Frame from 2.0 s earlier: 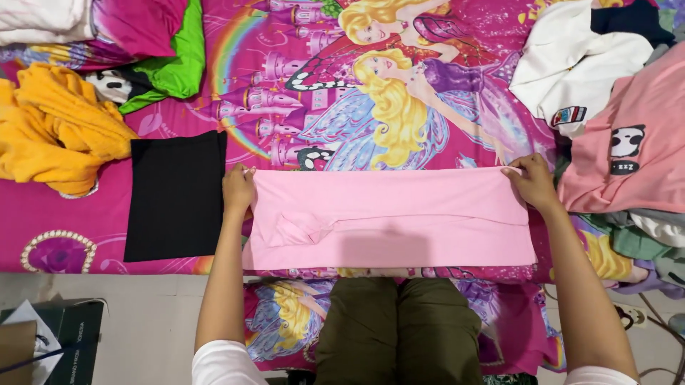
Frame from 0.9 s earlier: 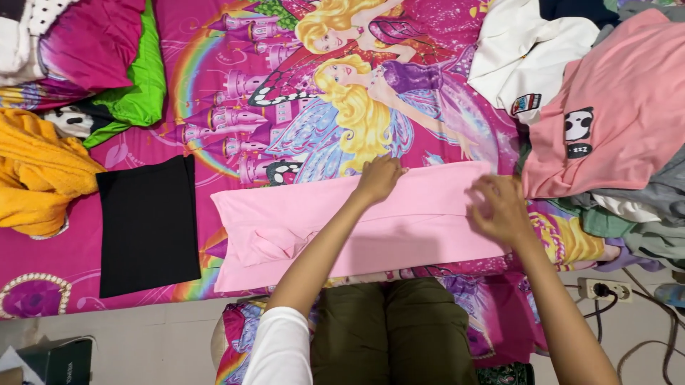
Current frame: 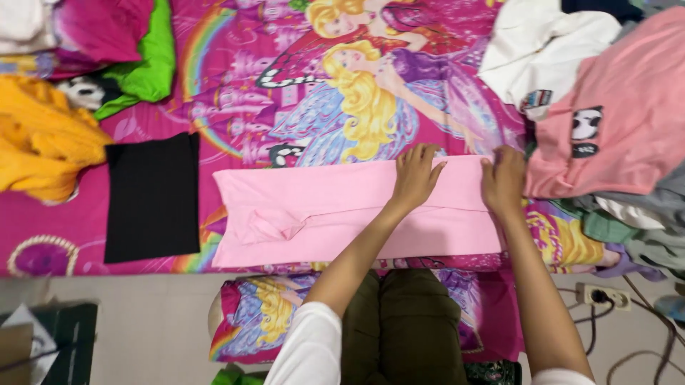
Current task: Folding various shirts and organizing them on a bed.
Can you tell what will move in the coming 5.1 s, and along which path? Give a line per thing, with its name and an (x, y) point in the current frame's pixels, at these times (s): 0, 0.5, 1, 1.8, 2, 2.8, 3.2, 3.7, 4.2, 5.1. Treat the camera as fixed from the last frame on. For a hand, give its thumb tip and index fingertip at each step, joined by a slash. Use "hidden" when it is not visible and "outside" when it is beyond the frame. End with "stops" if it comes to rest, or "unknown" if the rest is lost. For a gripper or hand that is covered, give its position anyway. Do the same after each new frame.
light pink shirt: (356, 211) (365, 213) (366, 214) (361, 212) (365, 209) (366, 207) (372, 207) (362, 212) (360, 212) (281, 215)
left hand: (442, 166)/(435, 151) (253, 231)/(255, 214) (253, 233)/(257, 218) (226, 206)/(226, 200) (229, 172)/(226, 177) (263, 184)/(258, 162) (245, 171)/(238, 158) (242, 166)/(239, 166) (404, 203)/(409, 181) (237, 210)/(265, 199)
right hand: (484, 162)/(497, 152) (349, 229)/(338, 218) (303, 234)/(299, 228) (304, 231)/(296, 214) (293, 213)/(284, 191) (277, 222)/(269, 189) (397, 185)/(401, 165) (475, 160)/(483, 156) (485, 207)/(502, 215) (220, 241)/(225, 199)

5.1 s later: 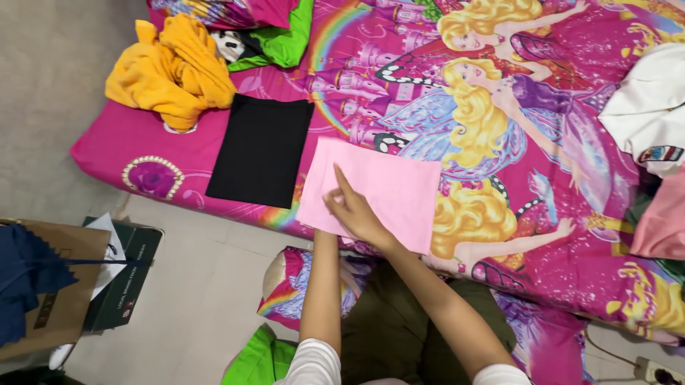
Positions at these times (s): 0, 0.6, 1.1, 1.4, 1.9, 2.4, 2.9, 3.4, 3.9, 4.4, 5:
light pink shirt: (372, 196) (374, 194) (378, 191) (376, 193) (366, 199) (368, 207) (506, 319) (581, 178) (489, 226) stops
left hand: (324, 181)/(350, 179) (324, 165)/(318, 168) (323, 157)/(316, 156) (340, 165)/(328, 150) (409, 252)/(413, 223) (400, 245)/(416, 227) (420, 197)/(423, 190) (442, 167)/(467, 155) (409, 258)/(426, 248) (474, 185)/(461, 152) (434, 247)/(430, 216)
right hand: (325, 201)/(337, 164) (432, 165)/(437, 160) (439, 162)/(445, 163) (417, 176)/(424, 159) (433, 198)/(423, 176) (434, 190)/(428, 173) (602, 231)/(603, 213) (609, 234)/(617, 226) (504, 291)/(507, 280) (483, 187)/(524, 172) (485, 257)/(517, 236)

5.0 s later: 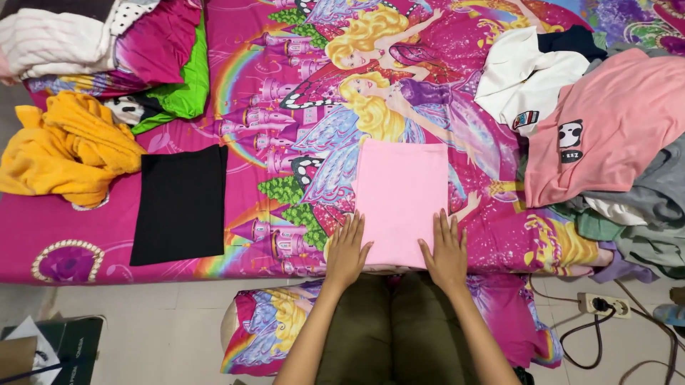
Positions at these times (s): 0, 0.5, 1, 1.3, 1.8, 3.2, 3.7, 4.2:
light pink shirt: (401, 203) (400, 217) (407, 208) (411, 207) (378, 212) (175, 198) (183, 199) (190, 202)
left hand: (372, 243)/(361, 215) (393, 289)/(390, 279) (412, 260)/(397, 254) (415, 258)/(389, 251) (370, 263)/(351, 248) (214, 235)/(202, 230) (210, 238)/(203, 233) (203, 249)/(186, 245)
right hand: (419, 239)/(440, 212) (405, 159)/(408, 147) (408, 156)/(408, 149) (412, 160)/(417, 145) (388, 156)/(375, 143) (220, 151)/(217, 133) (229, 147)/(226, 132) (236, 148)/(232, 132)

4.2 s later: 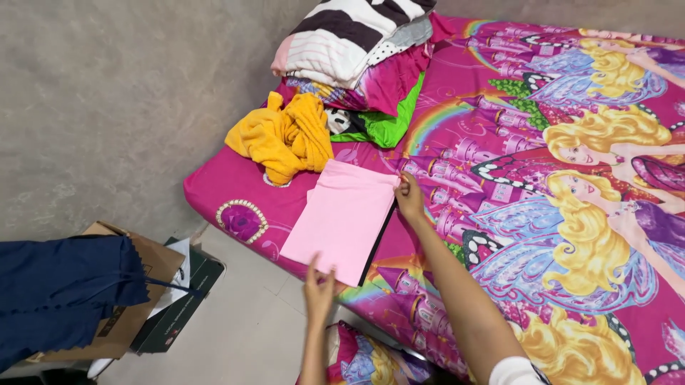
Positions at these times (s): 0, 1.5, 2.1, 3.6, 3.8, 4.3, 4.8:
light pink shirt: (340, 220) (359, 212) stops
salmon pink panda T-shirt: outside outside outside outside outside (595, 292) (562, 288)
left hand: (331, 268)/(317, 255) (360, 183)/(346, 163) outside outside outside/(608, 383) (442, 278)/(439, 287) (425, 319)/(428, 329)
right hand: (396, 188)/(401, 172) (386, 212)/(398, 188) outside outside outside (661, 237)/outside (531, 372)/(552, 350)

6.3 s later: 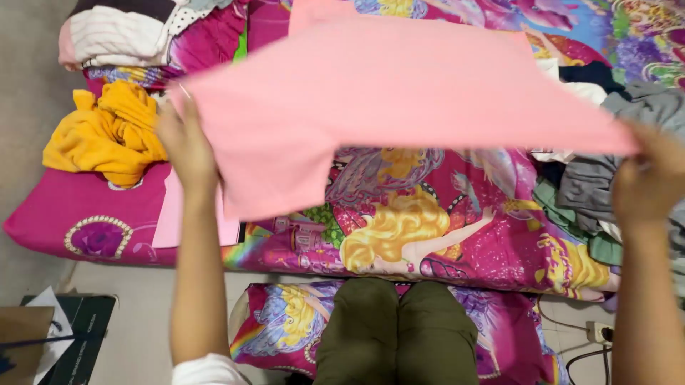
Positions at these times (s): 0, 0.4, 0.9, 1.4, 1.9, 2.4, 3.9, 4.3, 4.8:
salmon pink panda T-shirt: (380, 91) (385, 171) (389, 179) (396, 193) (393, 166) (393, 166) (394, 189) (397, 195) (395, 181)
left hand: (185, 95)/(198, 102) (268, 224)/(267, 230) (275, 252)/(276, 254) (301, 295)/(300, 301) (274, 164)/(283, 167) (273, 205)/(263, 208) (267, 203)/(257, 200) (280, 162)/(277, 166) (283, 155)/(276, 151)
right hand: (619, 176)/(608, 150) (514, 243)/(499, 225) (523, 264)/(509, 243) (519, 278)/(515, 261) (529, 195)/(527, 194) (501, 222)/(505, 202) (513, 240)/(507, 229) (471, 160)/(469, 145) (441, 152)/(446, 136)

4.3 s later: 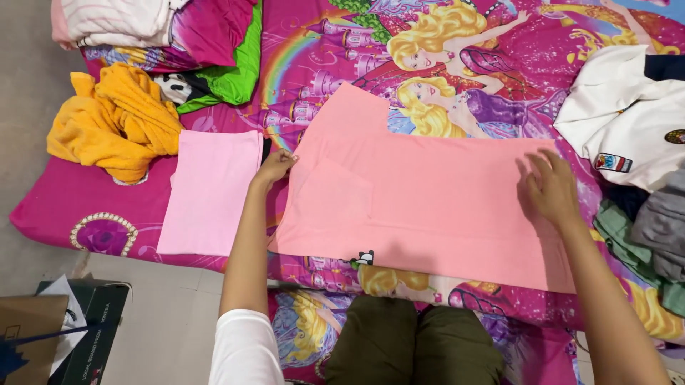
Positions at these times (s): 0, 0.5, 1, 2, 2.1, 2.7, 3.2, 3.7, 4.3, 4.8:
salmon pink panda T-shirt: (428, 205) (429, 199) (434, 202) (436, 206) (434, 207) (427, 204) (426, 219) stops
left hand: (297, 157)/(294, 161) (299, 158)/(292, 153) (342, 205)/(335, 187) (300, 184)/(294, 184) (296, 167)/(286, 165) (316, 120)/(313, 124) (288, 170)/(289, 169) (295, 165)/(289, 171) (297, 159)/(290, 159) (309, 170)/(305, 161)
right hand: (527, 176)/(527, 157) (488, 161)/(497, 141) (343, 175)/(346, 164) (403, 212)/(388, 198) (450, 181)/(442, 167) (550, 139)/(552, 132) (584, 210)/(585, 210) (551, 236)/(549, 226) (537, 188)/(545, 187) (479, 220)/(487, 185)

